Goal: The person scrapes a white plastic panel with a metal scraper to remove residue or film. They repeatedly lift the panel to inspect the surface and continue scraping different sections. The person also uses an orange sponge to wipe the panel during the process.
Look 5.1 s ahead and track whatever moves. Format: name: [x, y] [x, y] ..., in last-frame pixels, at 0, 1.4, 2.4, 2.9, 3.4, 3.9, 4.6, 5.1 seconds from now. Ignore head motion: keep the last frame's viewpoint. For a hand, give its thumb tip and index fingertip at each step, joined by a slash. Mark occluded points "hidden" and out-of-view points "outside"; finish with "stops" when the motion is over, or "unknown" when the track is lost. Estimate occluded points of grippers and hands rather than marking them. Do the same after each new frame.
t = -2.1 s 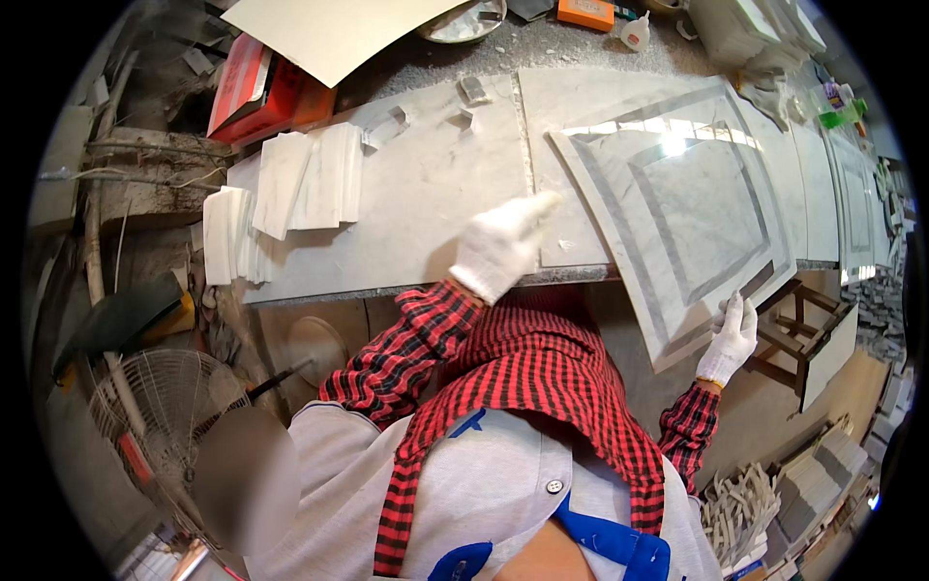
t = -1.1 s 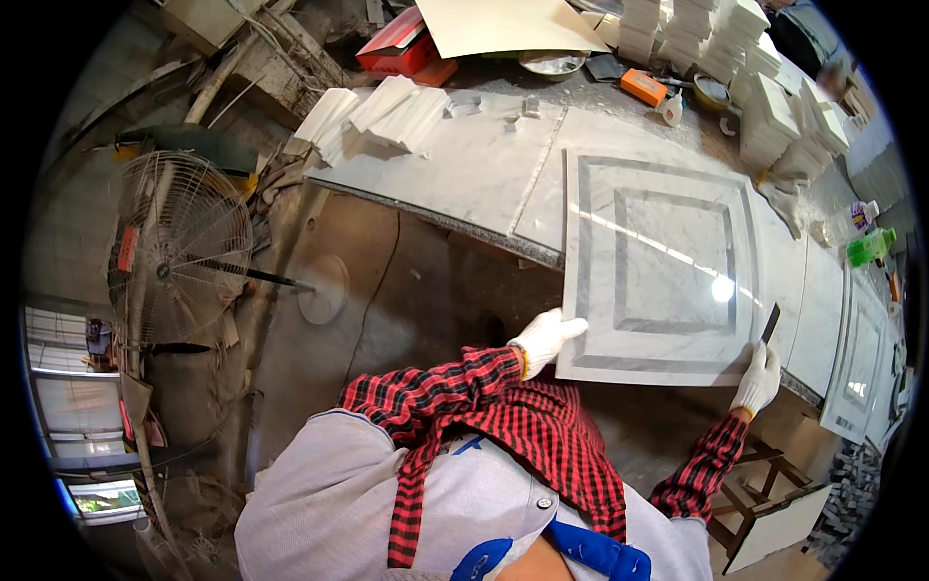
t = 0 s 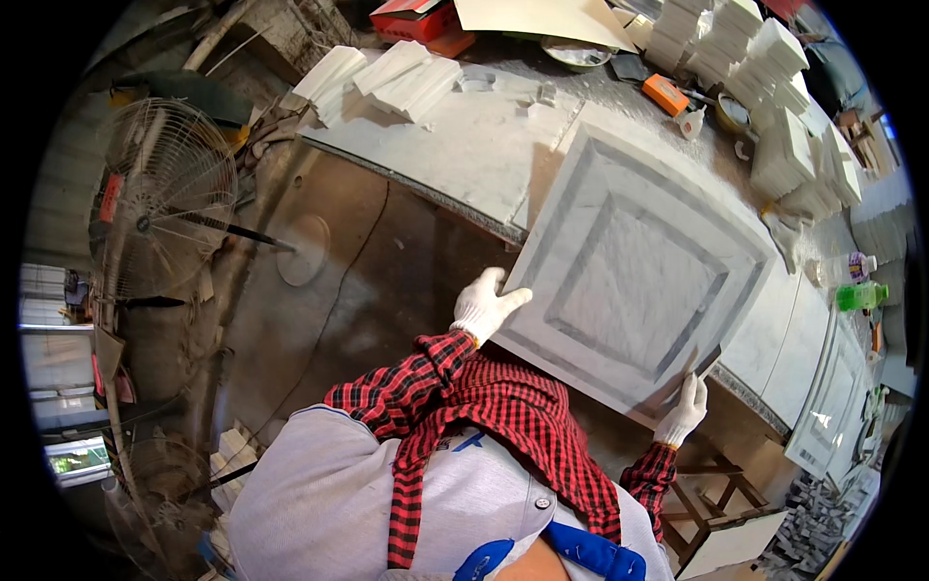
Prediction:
white marble-patterned panel with grey square borders: [634, 279] [623, 218] [615, 222] [615, 221] [593, 217] [588, 230] [591, 233] [589, 247]
flat metal scraper blade: [707, 362] [597, 117] [557, 142] [581, 162] [563, 153] [581, 157] [578, 134] [673, 154]
left hand: [524, 293]/[501, 278] [598, 186]/[592, 179] [592, 192]/[584, 178] [590, 195]/[583, 177] [589, 178]/[587, 171] [592, 187]/[586, 192] [596, 189]/[591, 192] [533, 238]/[518, 207]
right hand: [693, 377]/[687, 373] [613, 118]/[607, 125] [571, 127]/[576, 149] [586, 143]/[593, 161] [558, 130]/[580, 140] [574, 134]/[595, 134] [569, 114]/[596, 120] [688, 153]/[690, 166]

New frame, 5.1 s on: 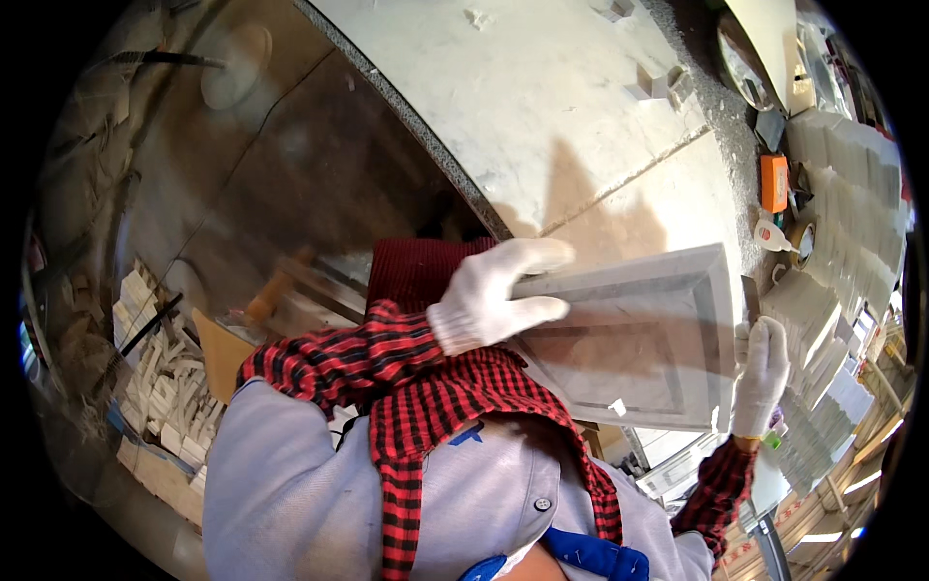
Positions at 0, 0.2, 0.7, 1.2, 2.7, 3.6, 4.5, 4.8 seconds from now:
white marble-patterned panel with grey square borders: [610, 353] [613, 341] [606, 328] [612, 342] [705, 362] [701, 369] stops
flat metal scraper blade: [750, 301] [744, 290] [745, 271] [761, 377] [751, 343] [734, 370] [730, 359] [754, 370]
left hand: [558, 312]/[562, 254] [449, 310]/[438, 278] [503, 337]/[510, 315] [500, 283]/[497, 250] [721, 356]/[748, 323] [719, 356]/[739, 333] [720, 356]/[741, 331] [714, 353]/[737, 326]
right hand: [762, 327]/[752, 324] [750, 323]/[743, 318] [751, 298]/[747, 290] [752, 383]/[750, 366] [767, 350]/[747, 345] [750, 367]/[740, 368] [749, 358]/[735, 356] [760, 377]/[744, 380]

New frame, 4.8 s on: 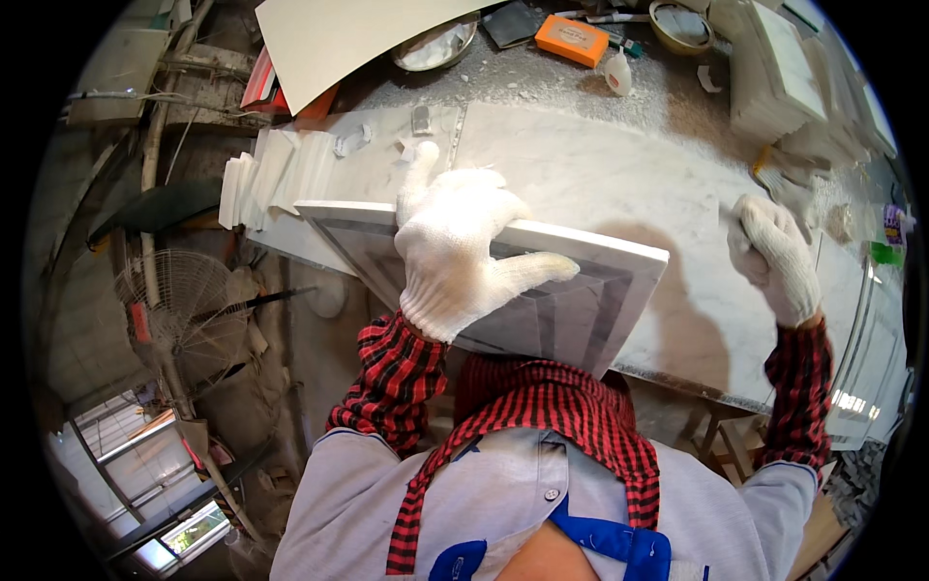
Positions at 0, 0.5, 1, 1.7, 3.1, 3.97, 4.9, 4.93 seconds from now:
white marble-patterned panel with grey square borders: [491, 301] [503, 303] [503, 307] [493, 303] [481, 298] [481, 298] [493, 279] [493, 279]
flat metal scraper blade: [729, 215] [640, 294] [654, 255] [643, 258] [717, 187] [651, 195] [718, 205] [710, 202]
left hand: [560, 263]/[517, 219] [534, 265]/[505, 224] [538, 271]/[505, 231] [533, 267]/[506, 228] [637, 141]/[644, 123] [600, 200]/[606, 174] [669, 189]/[630, 161] [665, 180]/[629, 159]
right hand: [744, 212]/[736, 242] [651, 331]/[632, 285] [660, 302]/[632, 253] [652, 302]/[625, 252] [724, 230]/[701, 224] [688, 184]/[697, 175] [731, 236]/[711, 233] [726, 236]/[706, 233]

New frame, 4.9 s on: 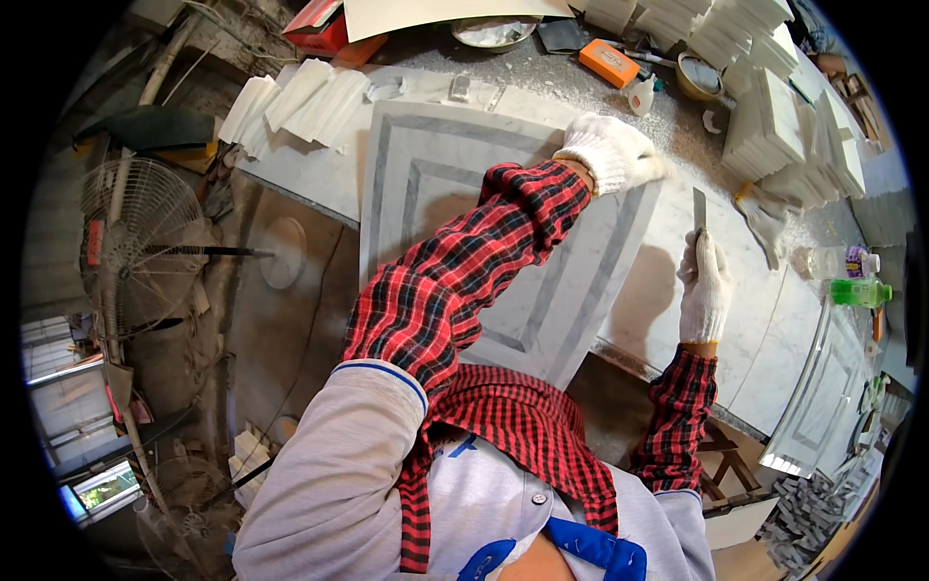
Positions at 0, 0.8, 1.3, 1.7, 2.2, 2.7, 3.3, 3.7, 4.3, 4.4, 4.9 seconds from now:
white marble-patterned panel with grey square borders: [493, 240] [489, 243] [489, 245] [480, 246] [496, 254] [492, 261] [491, 244] [490, 244] [493, 235] stops
flat metal scraper blade: [700, 209] [680, 188] [676, 178] [681, 182] [682, 182] [679, 179] [658, 169] [653, 170] [672, 189] [667, 193] [664, 196]
left hand: [670, 178]/[638, 161] [636, 175]/[629, 162] [640, 174]/[631, 164] [601, 140]/[587, 138] [478, 111]/[466, 109] [449, 86]/[438, 74] [630, 203]/[618, 149] [631, 200]/[612, 139] [628, 198]/[611, 150] stops
right hand: [710, 238]/[692, 236] [679, 212]/[677, 202] [678, 201]/[676, 192] [681, 205]/[673, 200] [679, 205]/[670, 202] [683, 204]/[679, 197] [673, 190]/[670, 178] [669, 190]/[668, 179] [668, 210]/[670, 203] [664, 213]/[667, 206] [655, 212]/[668, 204]

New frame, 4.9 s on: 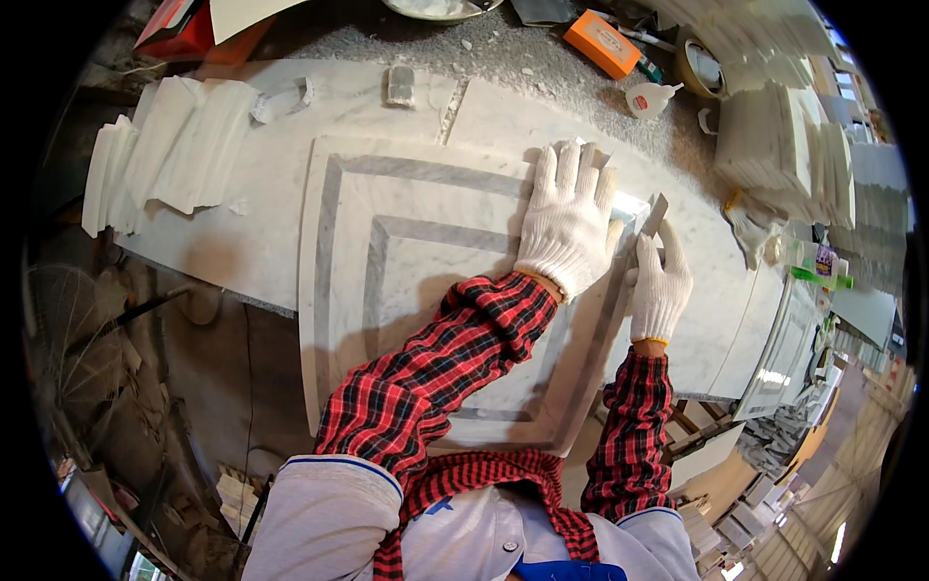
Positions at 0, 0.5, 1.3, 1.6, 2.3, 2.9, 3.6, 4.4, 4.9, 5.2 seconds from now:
white marble-patterned panel with grey square borders: [462, 298] [462, 298] [462, 298] [462, 298] [462, 298] [462, 298] [462, 298] [465, 320] [449, 306] [449, 306]
flat metal scraper blade: [655, 216] [656, 212] [659, 221] [658, 217] [660, 221] [657, 215] [653, 214] [597, 178] [577, 186] [557, 176]
left hand: [617, 221]/[609, 169] [621, 223]/[613, 172] [623, 220]/[615, 176] [621, 218]/[616, 175] [623, 217]/[617, 173] [623, 216]/[617, 172] [618, 214]/[615, 173] [564, 170]/[576, 133] [526, 164]/[548, 126] [515, 161]/[536, 123]
right hand: [646, 239]/[655, 222] [646, 231]/[652, 215] [645, 233]/[649, 219] [647, 228]/[645, 225] [649, 232]/[648, 220] [645, 227]/[645, 215] [649, 229]/[642, 222] [639, 174]/[626, 159] [614, 169]/[601, 159] [597, 160]/[582, 147]

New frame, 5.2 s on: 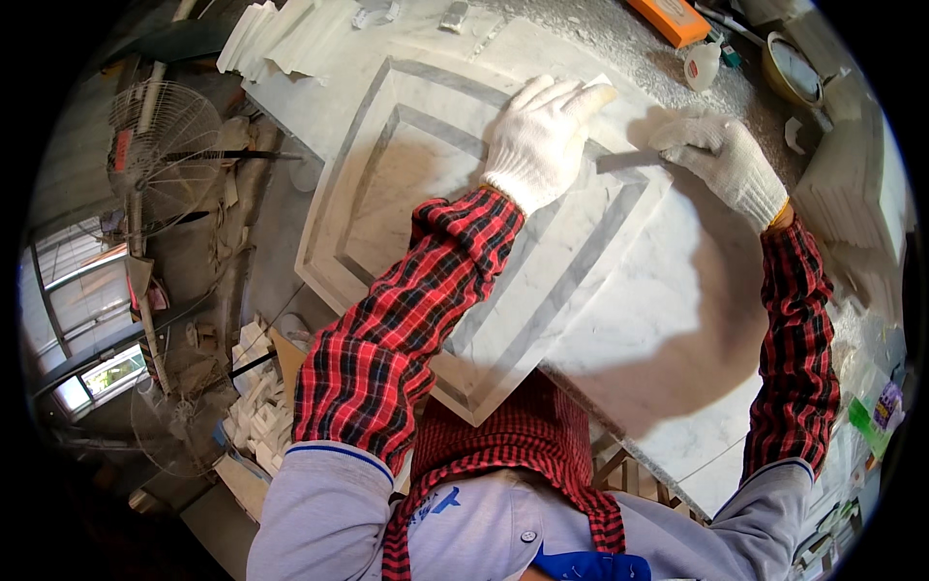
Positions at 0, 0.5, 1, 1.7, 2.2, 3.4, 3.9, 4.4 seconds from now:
white marble-patterned panel with grey square borders: [456, 225] [456, 225] [456, 225] [456, 225] [428, 214] [430, 201] [438, 195] [465, 194]
flat metal scraper blade: [627, 160] [623, 165] [624, 171] [663, 110] [743, 261] [714, 80] [732, 169] [716, 260]
left hand: [581, 124]/[611, 93] [580, 121]/[610, 90] [578, 117]/[606, 87] [588, 110]/[609, 81] [645, 160]/[634, 104] [544, 136]/[540, 100] [540, 138]/[537, 100] [562, 162]/[556, 106]
right hand: [674, 157]/[662, 139] [674, 162]/[660, 145] [667, 163]/[650, 145] [707, 129]/[695, 114] [747, 320]/[752, 289] [736, 112]/[741, 83] [741, 219]/[744, 202] [711, 307]/[719, 288]

